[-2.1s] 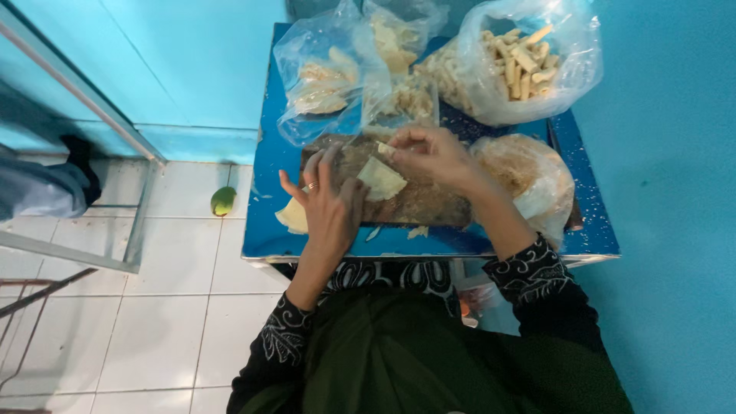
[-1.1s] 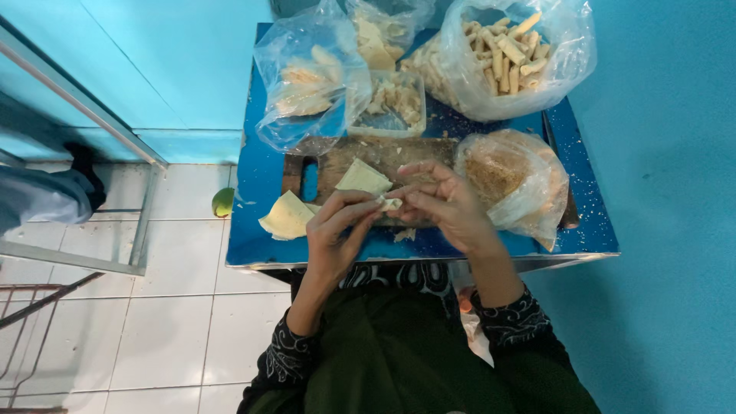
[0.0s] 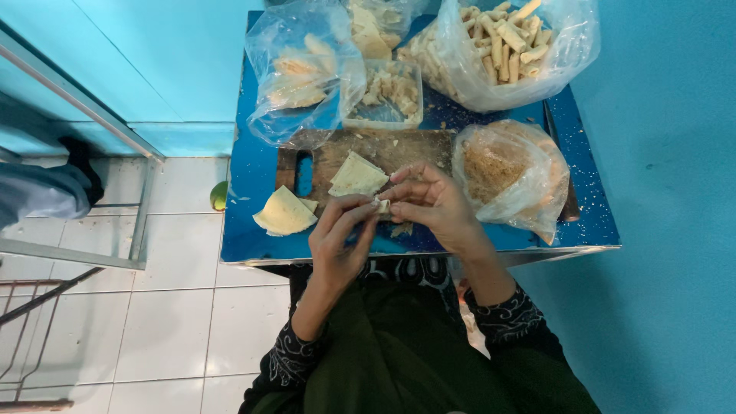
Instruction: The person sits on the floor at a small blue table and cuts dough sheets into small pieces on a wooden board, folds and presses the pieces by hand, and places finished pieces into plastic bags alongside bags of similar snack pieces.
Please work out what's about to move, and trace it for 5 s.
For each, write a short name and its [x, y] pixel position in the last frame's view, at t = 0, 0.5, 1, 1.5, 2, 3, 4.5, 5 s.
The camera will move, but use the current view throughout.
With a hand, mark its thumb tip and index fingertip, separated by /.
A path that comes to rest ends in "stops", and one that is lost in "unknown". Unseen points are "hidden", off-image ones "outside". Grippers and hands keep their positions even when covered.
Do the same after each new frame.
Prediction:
small rolled dough piece: [383, 207] [382, 213] [380, 208] [378, 201] [388, 186] hidden hidden hidden
left hand: [375, 215]/[373, 203] [377, 222]/[372, 210] [376, 219]/[377, 204] [374, 210]/[368, 200] [388, 222]/[372, 190] [340, 192]/[322, 179] [348, 185]/[347, 162] [353, 183]/[346, 169]
right hand: [398, 204]/[398, 179] [398, 210]/[393, 184] [388, 208]/[397, 182] [401, 194]/[393, 170] [400, 187]/[397, 163] [500, 186]/[483, 154] [384, 175]/[390, 170] [375, 181]/[375, 173]

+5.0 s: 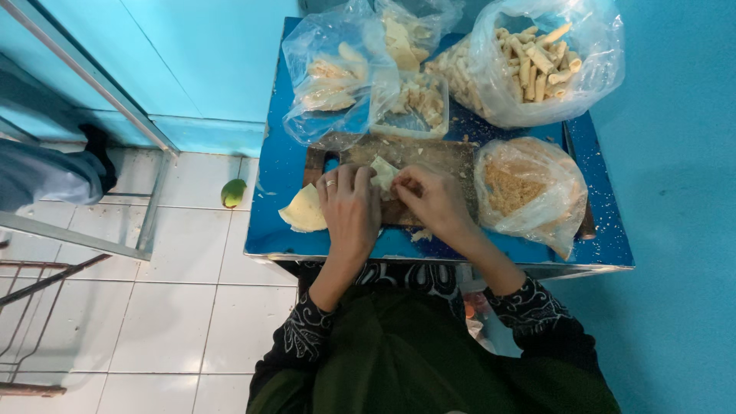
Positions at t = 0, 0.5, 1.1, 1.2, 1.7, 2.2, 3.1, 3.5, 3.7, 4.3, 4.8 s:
thin dough wrapper: [384, 177] [382, 175] [380, 168] [380, 169] [380, 167] [380, 164] [378, 164] [393, 140] [396, 166] [397, 196] [362, 188]
left hand: [374, 187]/[369, 173] [372, 198]/[373, 193] [371, 181]/[366, 169] [373, 186]/[371, 180] [372, 178]/[365, 175] [373, 178]/[370, 164] [364, 175]/[357, 153] [372, 171]/[362, 150] [389, 180]/[385, 158] [392, 203]/[392, 187] [349, 192]/[345, 180]
right hand: [395, 187]/[396, 179] [401, 197]/[395, 185] [385, 182]/[390, 168] [385, 183]/[391, 174] [388, 177]/[396, 170] [391, 175]/[392, 169] [375, 146]/[390, 141] [400, 148]/[397, 147] [408, 169]/[397, 167] [402, 204]/[391, 204] [499, 205]/[503, 196]

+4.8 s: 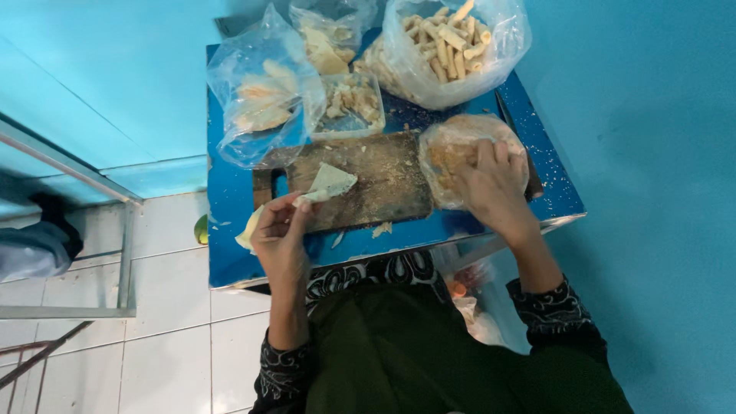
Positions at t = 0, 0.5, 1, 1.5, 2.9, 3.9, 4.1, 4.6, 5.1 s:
thin dough wrapper: [311, 198] [338, 206] [328, 194] [333, 183] [397, 248] [405, 217] [440, 96] hidden hidden
left hand: [305, 204]/[298, 194] [329, 215]/[326, 203] [320, 203]/[318, 193] [325, 188]/[326, 180] [387, 256]/[382, 245] [376, 244]/[370, 224] [315, 203]/[306, 194] [320, 197]/[312, 194] [311, 194]/[309, 182]
right hand: [455, 184]/[457, 174] [457, 172]/[465, 159] [373, 140]/[375, 125] [360, 156]/[353, 139] [406, 268]/[401, 243] [419, 217]/[420, 201] [466, 103]/[464, 92] [453, 152]/[445, 141] [475, 182]/[453, 149]

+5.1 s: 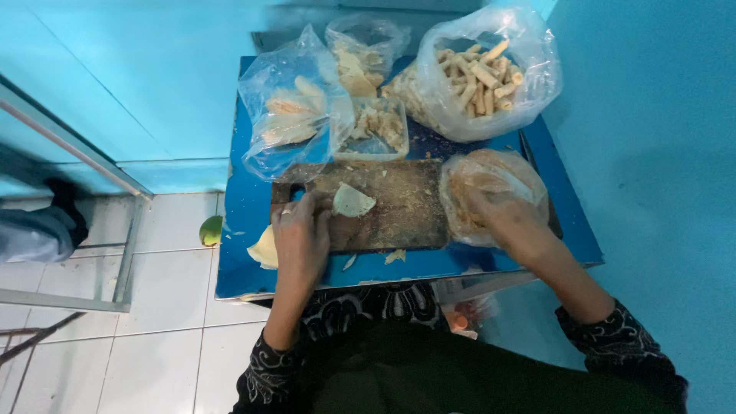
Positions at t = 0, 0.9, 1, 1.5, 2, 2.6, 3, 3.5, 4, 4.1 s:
left hand: [327, 211]/[325, 200] [334, 208]/[333, 201] [336, 205]/[335, 198] [345, 204]/[341, 194] [344, 202]/[339, 193] [341, 215]/[337, 202] [338, 205]/[337, 198] [343, 199]/[340, 189] [343, 193]/[333, 191] [340, 192]/[331, 190]
right hand: [490, 216]/[471, 181] [367, 196]/[370, 181] [380, 203]/[387, 190] [378, 203]/[385, 194] [370, 203]/[375, 190] [364, 200]/[361, 192] [364, 207]/[361, 196] [362, 200]/[365, 192] [360, 193]/[367, 185] [359, 195]/[362, 187]

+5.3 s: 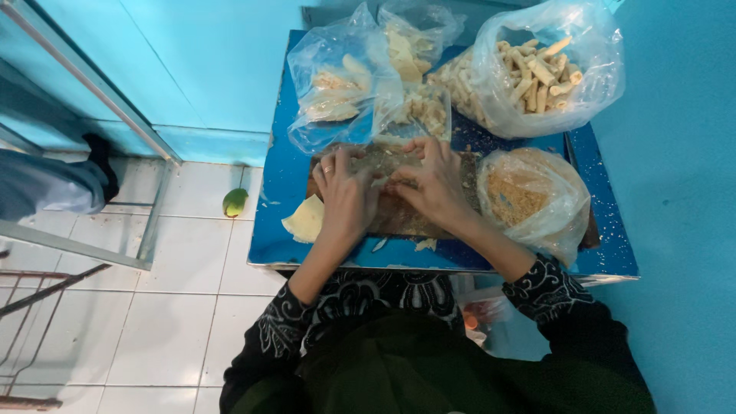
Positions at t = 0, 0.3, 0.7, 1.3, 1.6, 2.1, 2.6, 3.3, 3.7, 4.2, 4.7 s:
thin dough wrapper: [382, 183] [381, 180] [378, 174] [373, 190] [364, 206] [390, 208] [396, 211] [367, 192] [372, 194] [375, 195] hidden
dark kitchen knife: [580, 185] [580, 185] [580, 185] [580, 185] [580, 185] [580, 185] [580, 185] [577, 196] [615, 187] [428, 214] [420, 224]
left hand: [375, 189]/[376, 177] [370, 188]/[371, 179] [343, 189]/[348, 167] [327, 208]/[313, 180] [362, 211]/[356, 184] [376, 212]/[380, 203] [385, 218]/[386, 208] [365, 202]/[360, 197] [369, 200]/[363, 200] [373, 199]/[366, 197] [373, 199]/[367, 195]
right hand: [394, 192]/[397, 182] [393, 184]/[393, 176] [382, 158]/[390, 153] [377, 186]/[384, 182] [372, 210]/[372, 201] [397, 210]/[394, 166] [411, 210]/[403, 174] [589, 220]/[599, 200] [622, 225]/[634, 201] [453, 250]/[457, 222] [439, 262]/[445, 229]

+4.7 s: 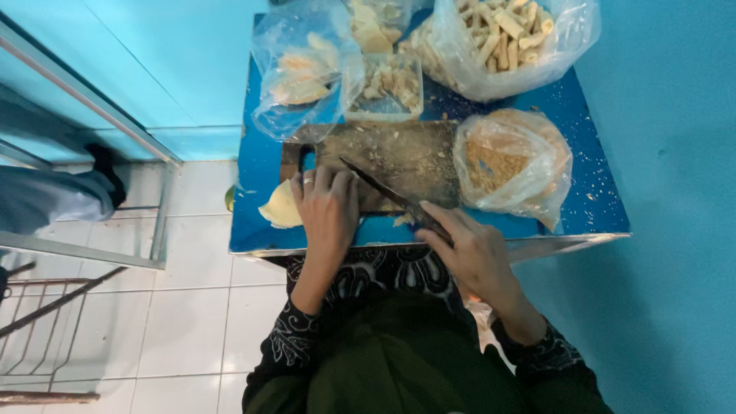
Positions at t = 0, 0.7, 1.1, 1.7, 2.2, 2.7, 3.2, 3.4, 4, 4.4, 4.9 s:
stack of dough wrappers: [281, 207] [281, 207] [281, 207] [281, 207] [281, 207] [281, 207] [281, 207] [281, 207] [299, 211] [327, 198] [355, 176]
dark kitchen knife: [400, 200] [401, 196] [398, 204] [395, 215] [592, 175] hidden hidden hidden hidden hidden hidden
left hand: [353, 180]/[346, 177] [355, 181]/[350, 177] [354, 185]/[349, 177] [349, 180]/[344, 178] [336, 183]/[329, 173] [500, 30]/[508, 17] [354, 130]/[355, 120] [274, 203]/[265, 197] [294, 215]/[279, 210] [307, 207]/[294, 191] [347, 192]/[333, 164]
right hand: [421, 237]/[425, 203] [433, 224]/[427, 198] [428, 231]/[422, 206] [429, 248]/[418, 217] [584, 197]/[617, 173] [573, 166]/[590, 143] [606, 155]/[624, 132] [471, 154]/[475, 135] [351, 204]/[340, 170] [332, 210]/[324, 168] [366, 178]/[355, 140]

